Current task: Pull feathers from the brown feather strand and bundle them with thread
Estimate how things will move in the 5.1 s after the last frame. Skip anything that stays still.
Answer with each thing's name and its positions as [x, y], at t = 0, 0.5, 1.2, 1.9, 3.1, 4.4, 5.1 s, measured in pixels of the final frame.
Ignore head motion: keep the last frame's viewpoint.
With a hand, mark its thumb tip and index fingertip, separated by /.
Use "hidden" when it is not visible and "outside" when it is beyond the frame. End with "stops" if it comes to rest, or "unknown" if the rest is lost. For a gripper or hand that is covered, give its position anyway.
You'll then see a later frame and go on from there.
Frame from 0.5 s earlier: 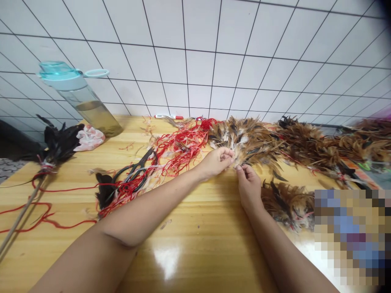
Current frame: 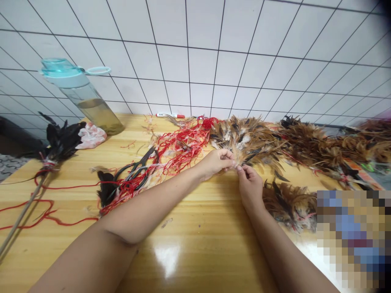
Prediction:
small bunch of brown feathers: [244, 157] [241, 157] [240, 157] [253, 155] [245, 156] [233, 158] [231, 159]
left hand: [237, 163]/[232, 162] [239, 167]/[232, 164] [213, 146]/[218, 145] [223, 153]/[224, 155] [213, 161]/[211, 161] [232, 164]/[224, 167] [233, 170]/[227, 173]
right hand: [238, 166]/[237, 171] [235, 167]/[236, 172] [235, 166]/[237, 173] [248, 163]/[245, 169] [241, 164]/[240, 171] [232, 169]/[231, 176] [232, 172]/[228, 177]

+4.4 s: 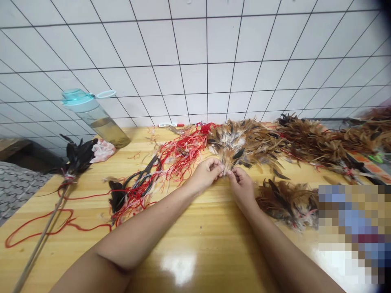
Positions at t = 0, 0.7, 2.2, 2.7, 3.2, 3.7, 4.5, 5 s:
small bunch of brown feathers: [229, 160] [227, 161] [216, 159] [217, 161] [224, 161] [226, 161] [223, 164] [220, 160]
left hand: [227, 166]/[221, 169] [229, 171]/[225, 174] [221, 165]/[218, 167] [223, 167]/[220, 169] [228, 172]/[227, 172] [232, 175]/[229, 172] [227, 174]/[225, 172] [226, 170]/[222, 173]
right hand: [229, 171]/[229, 177] [230, 174]/[226, 179] [223, 174]/[222, 170] [222, 174]/[221, 177] [223, 173]/[227, 181] [226, 173]/[231, 182] [222, 175]/[222, 181] [221, 175]/[224, 184]

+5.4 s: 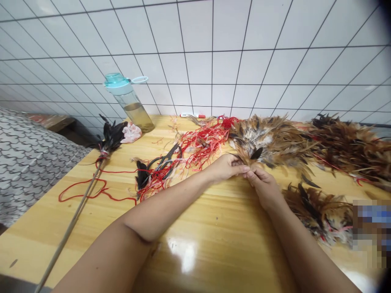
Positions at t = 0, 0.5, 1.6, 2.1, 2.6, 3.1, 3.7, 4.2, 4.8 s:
small bunch of brown feathers: [249, 157] [265, 156] [257, 157] [255, 158] [255, 158] [252, 158] [252, 159] [253, 160] [249, 161]
left hand: [254, 168]/[249, 168] [233, 161]/[236, 163] [227, 150]/[228, 152] [248, 166]/[245, 167] [250, 168]/[245, 169] [247, 171]/[244, 171] [247, 169]/[242, 168] [246, 171]/[244, 170] [250, 173]/[245, 170]
right hand: [247, 170]/[246, 177] [261, 163]/[257, 169] [254, 166]/[250, 173] [250, 168]/[246, 172] [250, 168]/[249, 177] [250, 169]/[250, 177] [250, 169]/[250, 178] [249, 170]/[250, 180] [245, 172]/[245, 180]

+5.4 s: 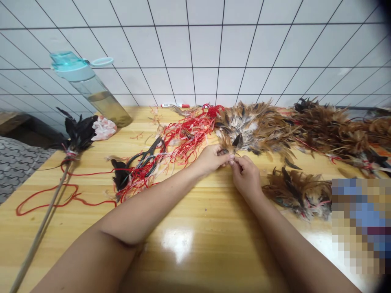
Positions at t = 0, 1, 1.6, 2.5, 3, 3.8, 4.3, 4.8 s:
small bunch of brown feathers: [230, 147] [244, 146] [243, 144] [239, 147] [245, 146] stops
left hand: [236, 156]/[231, 157] [217, 160]/[213, 162] [220, 152]/[221, 154] [233, 155]/[232, 154] [224, 146]/[225, 145] [225, 158]/[225, 161] [222, 143]/[221, 145] [218, 151]/[215, 153]
right hand: [231, 161]/[229, 166] [242, 155]/[239, 162] [240, 156]/[238, 162] [236, 158]/[238, 169] [240, 155]/[237, 160] stops

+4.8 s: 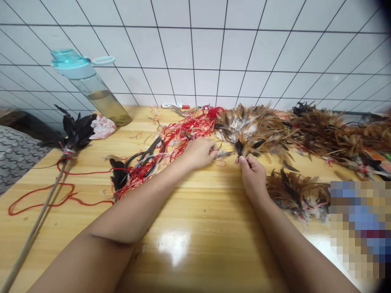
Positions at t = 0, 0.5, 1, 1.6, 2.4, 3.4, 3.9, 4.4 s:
small bunch of brown feathers: [244, 147] [244, 147] [241, 149] [244, 147] [245, 145] [240, 149] [238, 150] [236, 151]
loose grey-brown feather: [224, 154] [224, 154] [225, 154] [225, 154] [232, 144] hidden hidden hidden
left hand: [218, 152]/[214, 154] [223, 149]/[219, 150] [234, 159]/[230, 158] [216, 152]/[216, 154] [230, 153]/[229, 149] [236, 161]/[230, 160] [232, 161]/[232, 158] [235, 161]/[232, 155]
right hand: [241, 157]/[237, 163] [240, 157]/[236, 162] [233, 159]/[237, 169] [239, 157]/[235, 162] [239, 157]/[235, 162] [236, 160]/[241, 170] [234, 161]/[239, 171] [232, 163]/[233, 170]

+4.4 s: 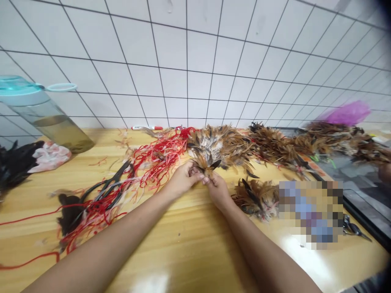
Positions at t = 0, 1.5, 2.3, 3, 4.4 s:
thin red thread: hidden hidden hidden [174, 180] [140, 204]
left hand: [205, 176]/[202, 171] [208, 178]/[205, 175] [208, 177]/[202, 176] [160, 182]/[165, 181] [137, 203]/[130, 207]

